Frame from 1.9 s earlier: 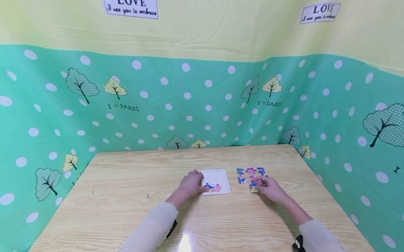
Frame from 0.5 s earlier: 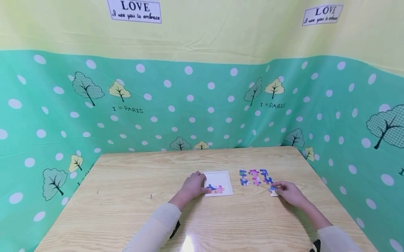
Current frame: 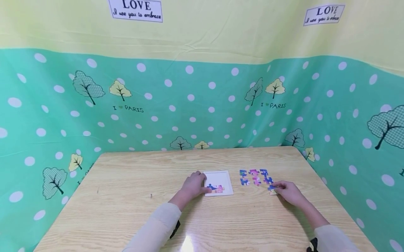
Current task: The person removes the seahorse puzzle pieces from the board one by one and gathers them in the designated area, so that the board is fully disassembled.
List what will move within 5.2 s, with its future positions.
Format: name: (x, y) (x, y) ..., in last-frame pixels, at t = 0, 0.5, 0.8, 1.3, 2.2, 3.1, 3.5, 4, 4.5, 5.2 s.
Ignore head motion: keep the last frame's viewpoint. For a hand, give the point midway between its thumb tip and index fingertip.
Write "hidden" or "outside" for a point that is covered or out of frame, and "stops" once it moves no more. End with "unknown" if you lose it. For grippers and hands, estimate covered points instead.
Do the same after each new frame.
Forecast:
right hand: (274, 189) (274, 189) (274, 189) (270, 190) (270, 190) (267, 185) (258, 182) (246, 182) (236, 182) (224, 185)

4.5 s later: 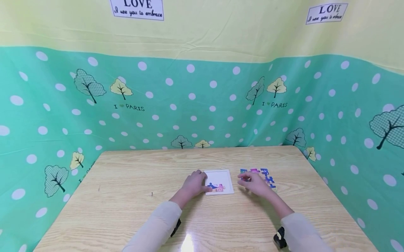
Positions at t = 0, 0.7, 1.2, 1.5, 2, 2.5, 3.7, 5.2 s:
right hand: (236, 181) (224, 184) (222, 184) (220, 185) stops

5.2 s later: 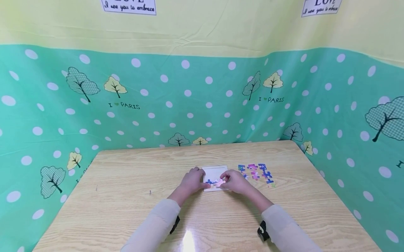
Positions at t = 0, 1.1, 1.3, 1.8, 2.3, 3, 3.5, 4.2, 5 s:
pink puzzle piece: (220, 183) (231, 182) (233, 182) (238, 182) (244, 182) (249, 183) (253, 184) (258, 185) (259, 185)
right hand: (218, 185) (229, 184) (231, 184) (237, 184) (243, 184) (248, 185) (253, 186) (258, 188) (259, 187)

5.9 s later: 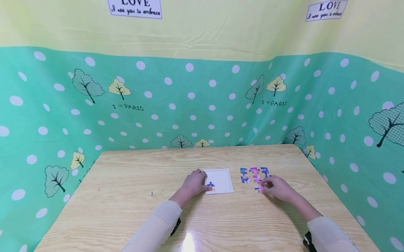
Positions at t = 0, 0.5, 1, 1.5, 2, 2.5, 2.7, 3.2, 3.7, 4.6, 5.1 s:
blue and peach puzzle piece: (211, 185) (211, 185) (211, 185) (211, 185) (211, 185) (211, 185) (211, 186) (211, 186) (212, 185) (214, 183) (221, 184)
right hand: (260, 190) (253, 184) (238, 184) (228, 183) (216, 185) (210, 187) (209, 187) (209, 188) (208, 187) (212, 185) (219, 186)

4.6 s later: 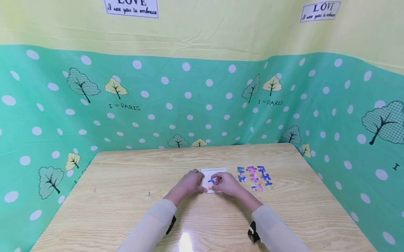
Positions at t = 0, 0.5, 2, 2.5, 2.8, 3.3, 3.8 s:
blue and peach puzzle piece: (211, 183) (219, 183) (238, 185) (241, 188) (243, 189) stops
right hand: (210, 184) (217, 185) (237, 187) (240, 190) stops

